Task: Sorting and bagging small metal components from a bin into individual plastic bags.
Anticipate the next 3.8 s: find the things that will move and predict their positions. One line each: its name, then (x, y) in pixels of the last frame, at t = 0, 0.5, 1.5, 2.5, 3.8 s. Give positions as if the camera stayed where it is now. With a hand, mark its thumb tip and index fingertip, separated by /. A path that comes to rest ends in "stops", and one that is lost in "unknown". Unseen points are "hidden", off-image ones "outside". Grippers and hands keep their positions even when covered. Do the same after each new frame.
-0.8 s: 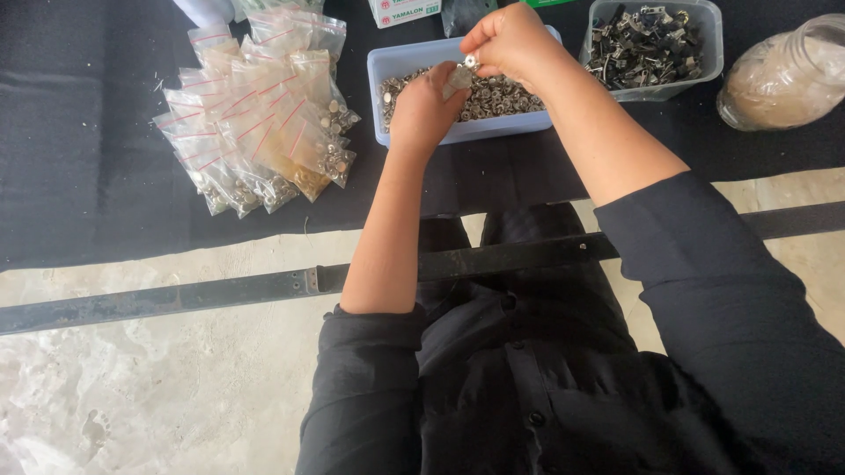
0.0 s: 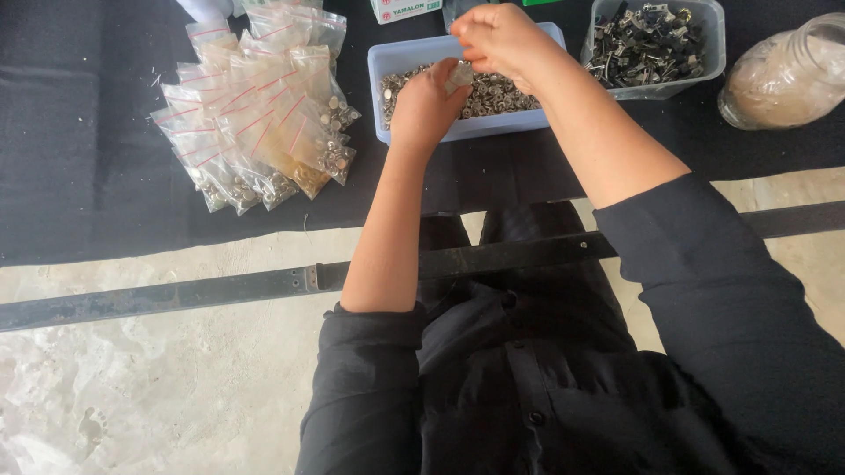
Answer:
small clear zip bag of metal parts: (458, 78) (459, 78) (500, 171) (548, 253) (515, 244)
left hand: (467, 88)/(456, 64) (466, 87)/(454, 64) (471, 142)/(485, 109) (571, 283)/(577, 267) (512, 245)/(517, 232)
right hand: (461, 25)/(453, 33) outside (532, 131)/(514, 113) (561, 231)/(582, 228) (519, 234)/(524, 232)

